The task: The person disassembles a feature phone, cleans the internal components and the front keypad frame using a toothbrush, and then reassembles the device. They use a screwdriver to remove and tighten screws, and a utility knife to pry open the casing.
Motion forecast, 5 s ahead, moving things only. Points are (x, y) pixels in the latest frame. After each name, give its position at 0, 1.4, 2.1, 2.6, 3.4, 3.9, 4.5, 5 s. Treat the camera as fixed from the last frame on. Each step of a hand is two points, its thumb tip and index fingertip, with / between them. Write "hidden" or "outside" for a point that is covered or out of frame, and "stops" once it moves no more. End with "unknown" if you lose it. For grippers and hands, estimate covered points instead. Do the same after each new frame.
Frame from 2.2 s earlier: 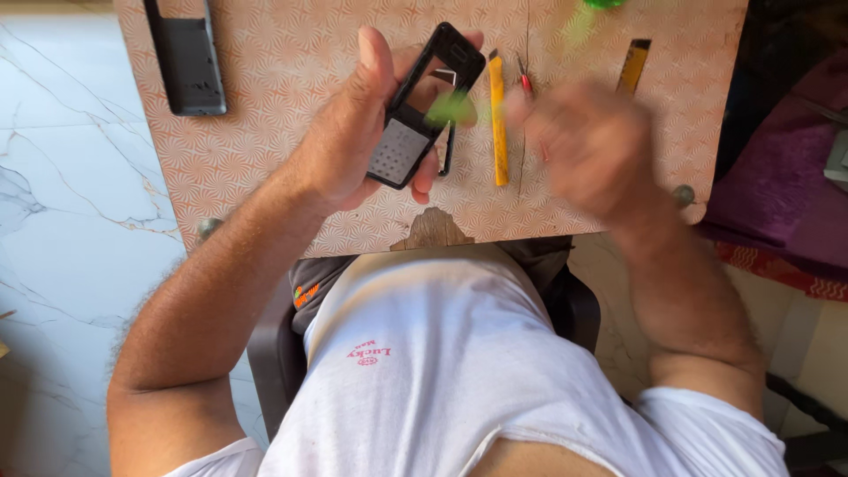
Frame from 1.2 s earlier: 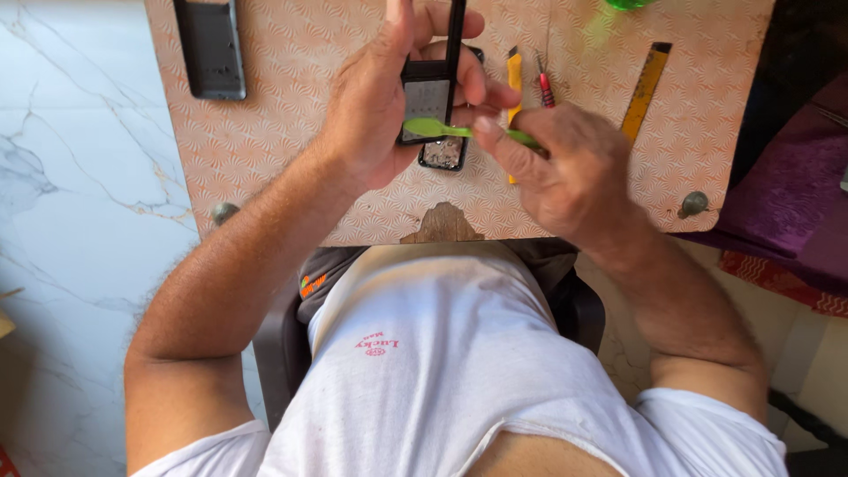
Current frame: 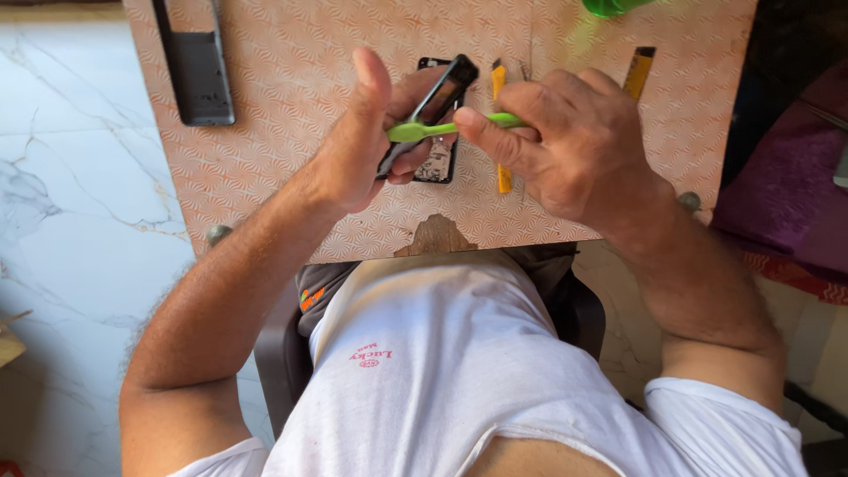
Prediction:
black phone front frame with keypad: (428, 113) (431, 128) (417, 122) (430, 128) (422, 126) (422, 115) (401, 61) (403, 54)
green toothbrush: (477, 125) (506, 75) (523, 99) (522, 102) (520, 115) (497, 133) (475, 130) (477, 92)
left hand: (350, 61)/(472, 85) (434, 146)/(464, 65) (422, 142)/(454, 64) (435, 148)/(465, 74) (408, 89)/(462, 71) (366, 57)/(462, 78) (360, 14)/(425, 48) (334, 17)/(453, 16)
right hand: (494, 131)/(461, 121) (520, 85)/(499, 62) (534, 103)/(513, 79) (537, 104)/(512, 87) (516, 120)/(504, 113) (513, 134)/(485, 128) (496, 145)/(476, 118) (490, 119)/(474, 81)

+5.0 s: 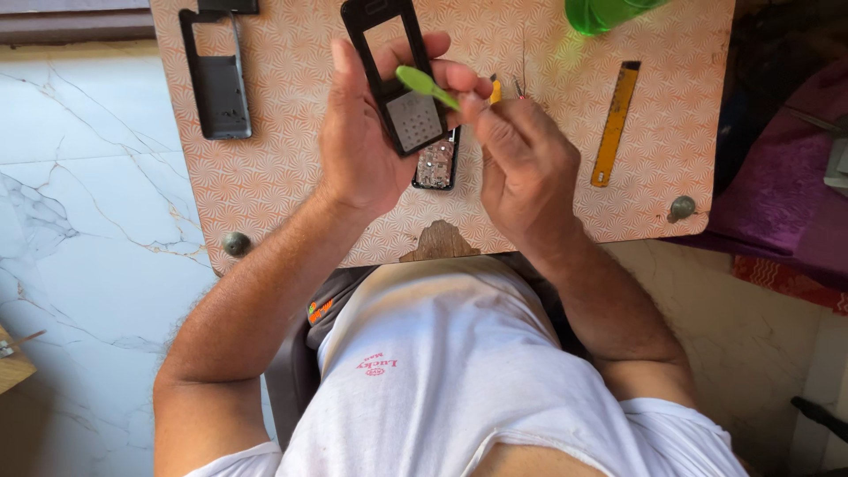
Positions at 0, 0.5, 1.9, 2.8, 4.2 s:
black phone front frame with keypad: (394, 76) (390, 85) (393, 117) (377, 131) (394, 130)
green toothbrush: (464, 107) (489, 94) (492, 81) (642, 93) (650, 118)
left hand: (329, 45)/(439, 40) (335, 46)/(430, 54) (359, 90)/(484, 112) (337, 101)/(470, 127) (360, 68)/(457, 115)
right hand: (479, 132)/(460, 97) (504, 113)/(487, 78) (498, 86)/(496, 49) (644, 119)/(658, 94) (380, 255)/(390, 169)

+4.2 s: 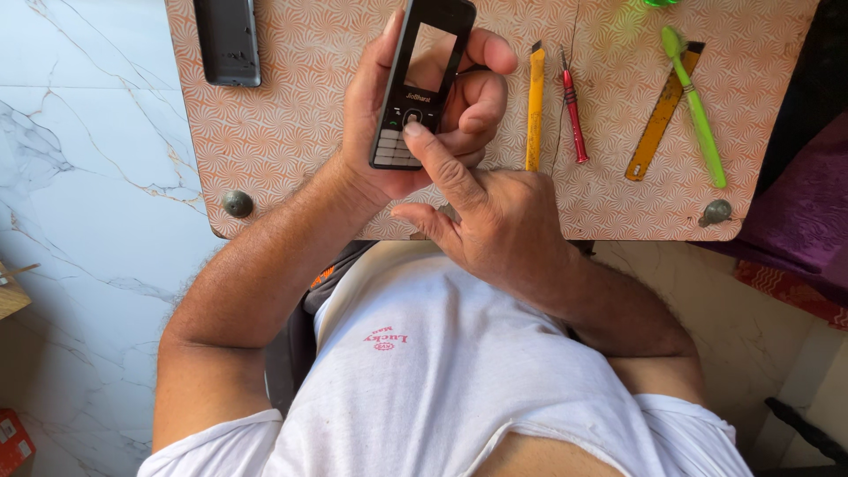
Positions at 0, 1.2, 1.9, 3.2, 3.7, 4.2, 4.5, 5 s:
black phone front frame with keypad: (423, 83) (377, 106) (387, 139) (415, 116) (438, 127) (444, 130) (450, 132) (468, 141)
left hand: (391, 4)/(496, 73) (327, 56)/(400, 116) (371, 133)/(373, 106) (432, 158)/(431, 127) (414, 145)/(447, 141) (422, 149)/(452, 146) (435, 157)/(450, 143) (458, 167)/(459, 144)
right hand: (392, 224)/(414, 128) (388, 217)/(396, 172) (414, 202)/(414, 151) (440, 169)/(446, 132) (487, 174)/(494, 139) (483, 180)/(491, 137) (476, 172)/(476, 155) (480, 170)/(482, 160)

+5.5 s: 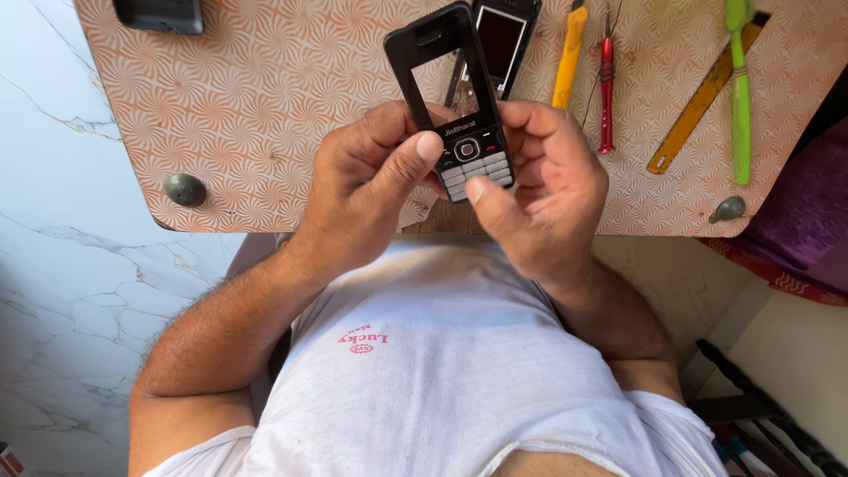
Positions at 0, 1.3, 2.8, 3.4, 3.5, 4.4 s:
black phone front frame with keypad: (452, 106) (442, 101) (649, 66) (609, 23) (604, 24) (586, 37)
phone body with screen and circuit board: (497, 53) (497, 53) (461, 51) outside outside (479, 48)
left hand: (429, 140)/(457, 124) (414, 124)/(441, 126) (490, 54)/(489, 6) outside outside (430, 58)/(500, 0)
right hand: (478, 178)/(497, 118) (448, 200)/(491, 108) (683, 169)/(624, 84) (662, 117)/(589, 43) (651, 116)/(582, 37) (608, 160)/(577, 51)

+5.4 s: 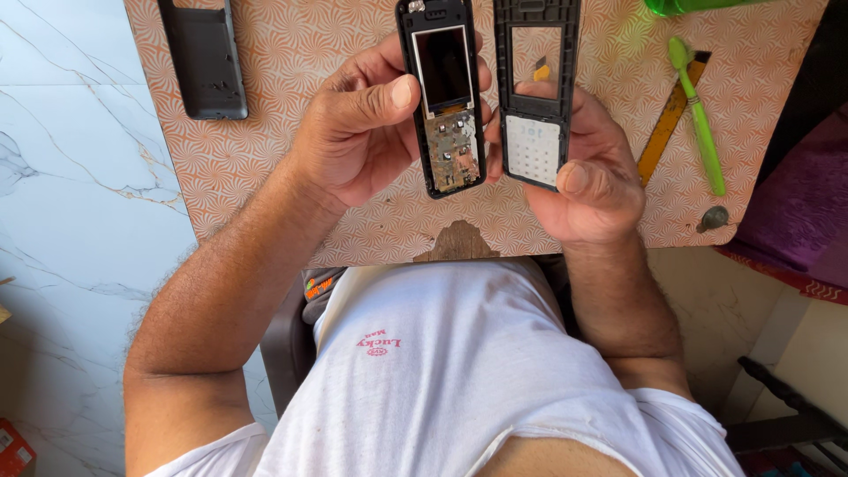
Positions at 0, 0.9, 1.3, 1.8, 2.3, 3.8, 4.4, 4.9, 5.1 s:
black phone front frame with keypad: (535, 86) (463, 88) (461, 90) (457, 92) (485, 94) (501, 116) (502, 123) (493, 98) (496, 114)
phone body with screen and circuit board: (445, 93) (448, 93) (446, 94) (450, 99) (481, 105) (499, 128) (501, 131) (492, 112) (495, 126)
left hand: (400, 89)/(455, 60) (449, 124)/(461, 48) (450, 127)/(458, 46) (453, 124)/(464, 42) (463, 118)/(460, 73) (479, 146)/(474, 93) (479, 147)/(475, 98) (458, 104)/(455, 56) (494, 151)/(494, 96)
right hand: (572, 179)/(527, 101) (465, 179)/(489, 100) (456, 185)/(482, 106) (462, 160)/(485, 97) (508, 133)/(534, 100) (541, 154)/(539, 112) (554, 151)/(543, 109) (517, 145)/(530, 114) (533, 148)/(539, 112)

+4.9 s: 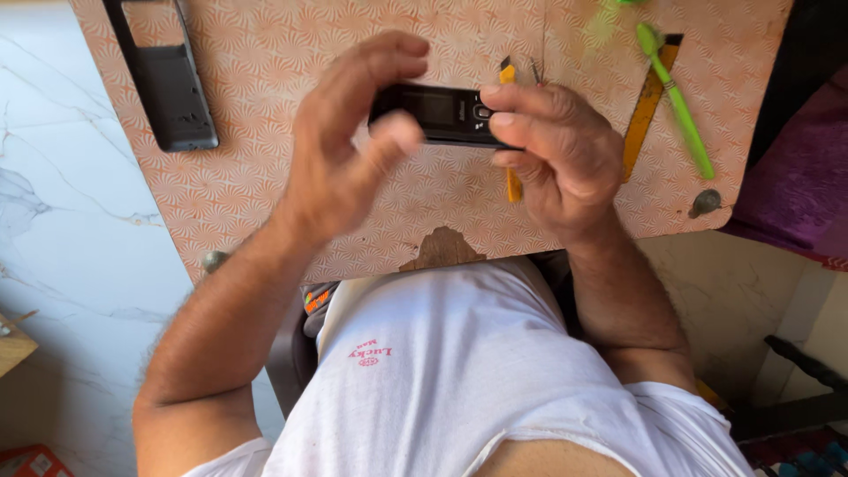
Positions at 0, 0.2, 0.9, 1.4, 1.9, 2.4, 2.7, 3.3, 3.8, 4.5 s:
black phone front frame with keypad: (453, 115) (458, 131) (459, 133) (483, 138) (468, 137) (488, 116) (509, 95) (479, 128) (478, 134) (460, 136)
phone body with screen and circuit board: (453, 130) (458, 143) (460, 143) (483, 148) (468, 150) (488, 124) (509, 105) (479, 136) (478, 142) (460, 144)
left hand: (415, 128)/(409, 80) (461, 168)/(451, 116) (452, 161)/(436, 123) (457, 146)/(456, 113) (471, 167)/(458, 126) (435, 122)/(420, 104) (451, 146)/(434, 97) (452, 161)/(439, 113) (452, 171)/(436, 109) (464, 163)/(453, 113)
right hand: (485, 158)/(494, 126) (500, 160)/(502, 124) (501, 158)/(525, 100) (482, 162)/(508, 124) (454, 158)/(477, 128) (522, 119)/(560, 84) (546, 112)/(577, 75) (495, 145)/(513, 112) (496, 152)/(514, 119) (469, 158)/(473, 118)

